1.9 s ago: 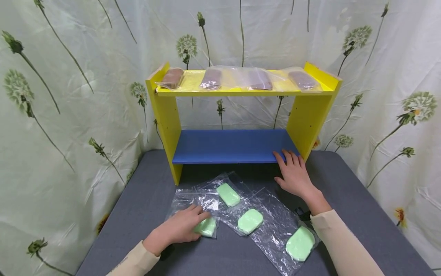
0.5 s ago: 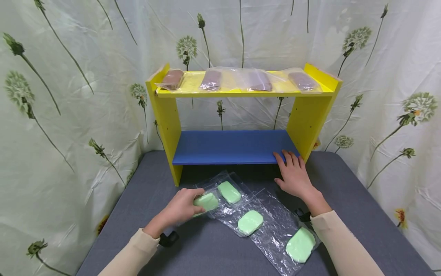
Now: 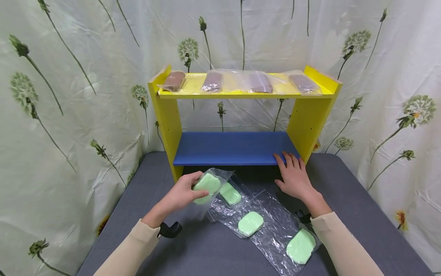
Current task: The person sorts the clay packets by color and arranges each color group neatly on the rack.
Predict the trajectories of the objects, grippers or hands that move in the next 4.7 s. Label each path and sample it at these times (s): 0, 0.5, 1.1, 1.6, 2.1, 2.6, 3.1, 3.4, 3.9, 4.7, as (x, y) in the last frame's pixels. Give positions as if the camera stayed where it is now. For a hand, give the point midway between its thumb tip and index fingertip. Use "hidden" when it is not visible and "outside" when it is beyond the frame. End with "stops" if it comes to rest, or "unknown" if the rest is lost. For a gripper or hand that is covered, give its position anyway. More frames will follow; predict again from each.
green clay packet in clear bag: (208, 186) (209, 162) (199, 145) (197, 148) (198, 149) (194, 145) (192, 144) (189, 143) stops
left hand: (206, 190) (207, 163) (194, 139) (190, 140) (194, 146) (200, 152) (198, 153) (196, 152) (193, 151) (200, 150)

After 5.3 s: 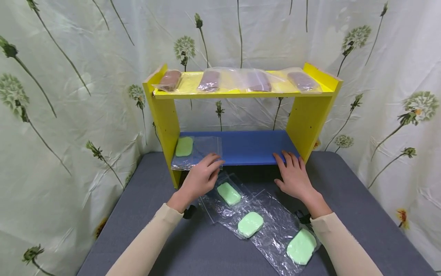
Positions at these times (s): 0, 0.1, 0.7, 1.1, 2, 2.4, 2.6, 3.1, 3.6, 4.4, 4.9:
green clay packet in clear bag: (229, 194) (229, 194) (229, 194) (231, 196) (227, 195) (226, 195) (226, 195) (226, 198) (227, 197) (226, 186) (225, 170)
left hand: (220, 168) (225, 175) (231, 192) (231, 194) (224, 197) (223, 197) (223, 197) (223, 198) (223, 197) (225, 187) (223, 171)

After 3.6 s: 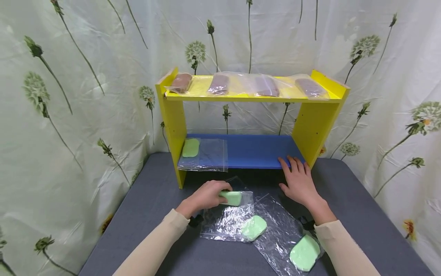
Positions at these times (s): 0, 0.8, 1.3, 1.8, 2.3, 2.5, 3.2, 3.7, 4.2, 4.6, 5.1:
green clay packet in clear bag: (232, 199) (232, 188) (231, 172) (224, 153) (221, 147) (220, 146) (219, 148) stops
left hand: (228, 199) (230, 189) (229, 173) (221, 152) (217, 143) (216, 141) (210, 140) (219, 149) (219, 149) (219, 149) (213, 154)

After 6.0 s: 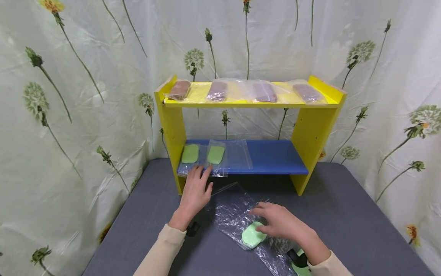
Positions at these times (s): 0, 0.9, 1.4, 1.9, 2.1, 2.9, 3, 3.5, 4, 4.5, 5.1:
green clay packet in clear bag: (254, 235) (250, 238) (245, 224) (245, 218) (244, 216) (246, 197) (247, 192) (254, 162) (261, 146) (262, 142) (250, 151)
right hand: (250, 225) (248, 241) (242, 228) (244, 221) (243, 218) (247, 200) (248, 196) (256, 166) (263, 148) (267, 145) (250, 150)

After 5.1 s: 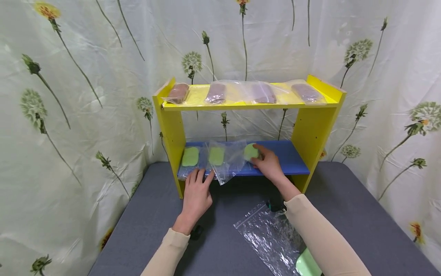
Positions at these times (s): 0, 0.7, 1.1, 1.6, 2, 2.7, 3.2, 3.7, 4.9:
green clay packet in clear bag: (307, 264) (307, 264) (307, 264) (307, 264) (307, 264) (307, 264) (307, 264) (308, 266) (297, 263)
right hand: (251, 151) (247, 156) (245, 157) (248, 161) (256, 174) (267, 209) (283, 236) (298, 257) (292, 263)

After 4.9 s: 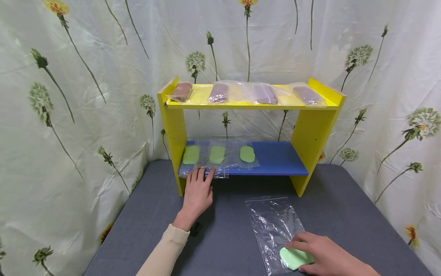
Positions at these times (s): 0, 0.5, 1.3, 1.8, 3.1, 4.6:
green clay packet in clear bag: (296, 258) (283, 235) (283, 220) (277, 192) (275, 145) (274, 154)
right hand: (289, 261) (281, 240) (279, 219) (276, 190) (278, 143) (279, 152)

